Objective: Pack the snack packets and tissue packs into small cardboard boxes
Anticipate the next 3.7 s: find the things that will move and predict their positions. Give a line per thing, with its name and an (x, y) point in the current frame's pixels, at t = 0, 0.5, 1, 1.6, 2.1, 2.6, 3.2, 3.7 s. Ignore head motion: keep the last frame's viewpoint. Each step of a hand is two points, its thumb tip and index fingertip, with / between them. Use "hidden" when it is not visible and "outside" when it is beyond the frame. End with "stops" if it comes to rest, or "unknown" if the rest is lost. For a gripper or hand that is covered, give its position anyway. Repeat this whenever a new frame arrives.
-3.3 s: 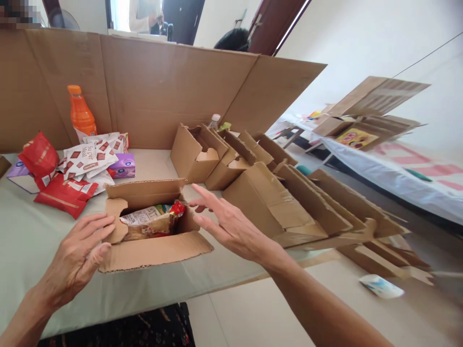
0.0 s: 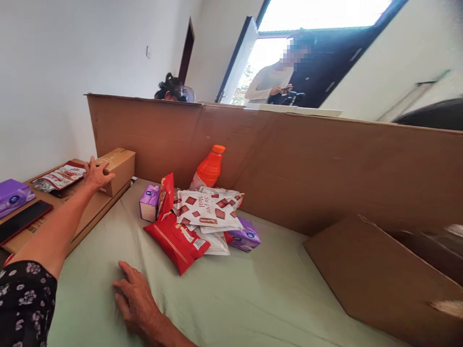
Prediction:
small plain cardboard box: (376, 275) (376, 275) (399, 284) outside outside outside hidden hidden
red snack packet: (166, 195) (166, 195) (166, 195) (166, 195) (166, 195) (168, 194) outside hidden
right hand: (119, 301)/(112, 286) (245, 277)/(233, 258) outside outside outside (176, 198)/(162, 194) unknown

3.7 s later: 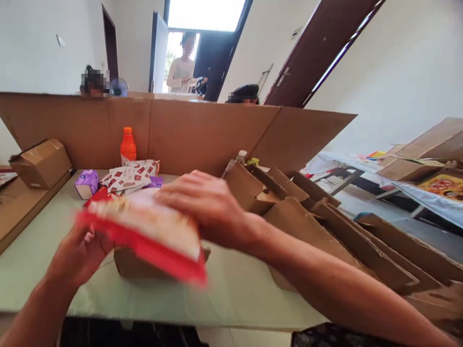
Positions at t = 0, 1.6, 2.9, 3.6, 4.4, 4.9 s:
small plain cardboard box: (148, 263) (162, 239) (155, 237) (161, 235) (163, 240) (149, 241)
red snack packet: (145, 231) (173, 256) stops
white Super Meal packet: (124, 179) (124, 179) (125, 184) (163, 155) (167, 248) (167, 248)
left hand: (102, 206)/(124, 198) (141, 266)/(143, 267) (140, 264)/(145, 265) (137, 266)/(146, 267) (150, 267)/(150, 268) (157, 258)/(152, 265)

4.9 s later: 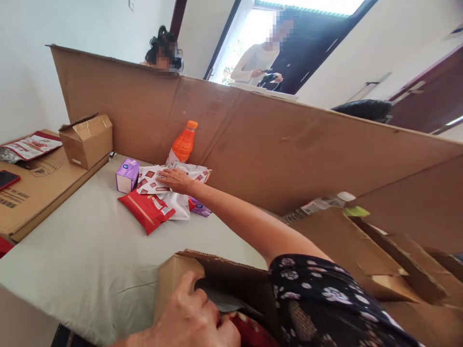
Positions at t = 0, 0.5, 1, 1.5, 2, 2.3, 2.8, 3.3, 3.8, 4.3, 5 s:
small plain cardboard box: (221, 294) (247, 305) (243, 308) (241, 307) (252, 313) (251, 312) (238, 306) (235, 292) (233, 303) (238, 312) (238, 312)
white Super Meal packet: (156, 179) (291, 179) (256, 301) (246, 307) (238, 285) (222, 296) (228, 287) stops
white Super Meal packet: hidden (165, 179) (165, 179) (165, 179) (165, 179) (165, 179) (165, 179) (165, 179) (160, 183) (181, 199) (353, 324)
left hand: (223, 319)/(215, 328) (227, 343)/(225, 346) (226, 343)/outside outside/(217, 346) outside outside/(222, 332) (214, 345)/(215, 341) (218, 337)/(217, 344) outside (218, 330)/(209, 268) (251, 342)/(232, 296)
right hand: (170, 183)/(159, 182) (291, 174)/(297, 195) (289, 312)/(274, 313) (283, 307)/(283, 322) (268, 293)/(262, 300) (241, 297)/(233, 301) (177, 193)/(167, 186) (191, 177)/(184, 177) (171, 196)/(158, 184) unknown

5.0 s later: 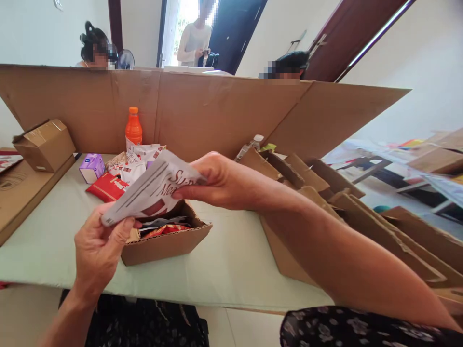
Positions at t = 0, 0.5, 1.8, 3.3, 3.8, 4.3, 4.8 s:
small plain cardboard box: (163, 236) (161, 226) (161, 223) (104, 247) outside (9, 179) (18, 168)
white Super Meal packet: (152, 189) (155, 211) (155, 215) hidden hidden hidden hidden
left hand: (130, 220)/(126, 206) (144, 242)/(142, 239) unknown
right hand: (174, 196)/(178, 203) (181, 217)/(177, 218) (196, 228)/(185, 216) (140, 237)/(128, 222) (94, 247)/(88, 243) (104, 249)/(95, 249) (100, 246)/(93, 245)

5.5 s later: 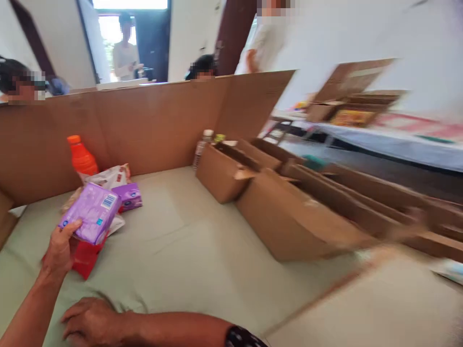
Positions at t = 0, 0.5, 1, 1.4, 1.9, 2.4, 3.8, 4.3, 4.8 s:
larger open cardboard box: (293, 220) (293, 220) (280, 214) (254, 255) (213, 314) (178, 315) (182, 318) (183, 339) outside
purple tissue pack: (92, 213) (134, 237) (134, 237) (134, 237) (134, 237) (134, 237) (134, 237) (131, 239) (169, 239)

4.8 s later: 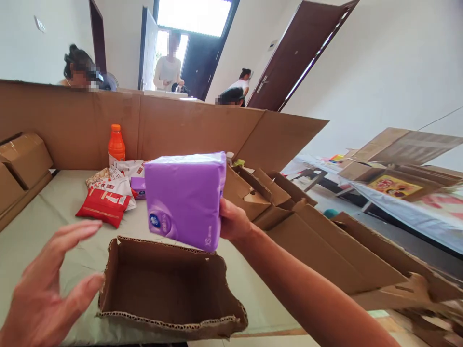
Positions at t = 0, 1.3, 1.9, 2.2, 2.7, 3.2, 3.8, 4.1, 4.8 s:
larger open cardboard box: (170, 289) (167, 291) (169, 278) (181, 290) (173, 286) (165, 283) stops
purple tissue pack: (184, 200) (159, 287) (134, 272) stops
purple tissue pack: (137, 187) (137, 187) (137, 187) (137, 187) (142, 190) (167, 181) (66, 222) (85, 236) (203, 281)
right hand: (206, 202)/(171, 197) (166, 296)/(154, 263) (143, 290)/(131, 261) (154, 222)/(148, 208) (148, 201)/(144, 180) (184, 173)/(163, 183) (169, 215)/(111, 192) (136, 262)/(78, 236) (219, 277)/(216, 231)

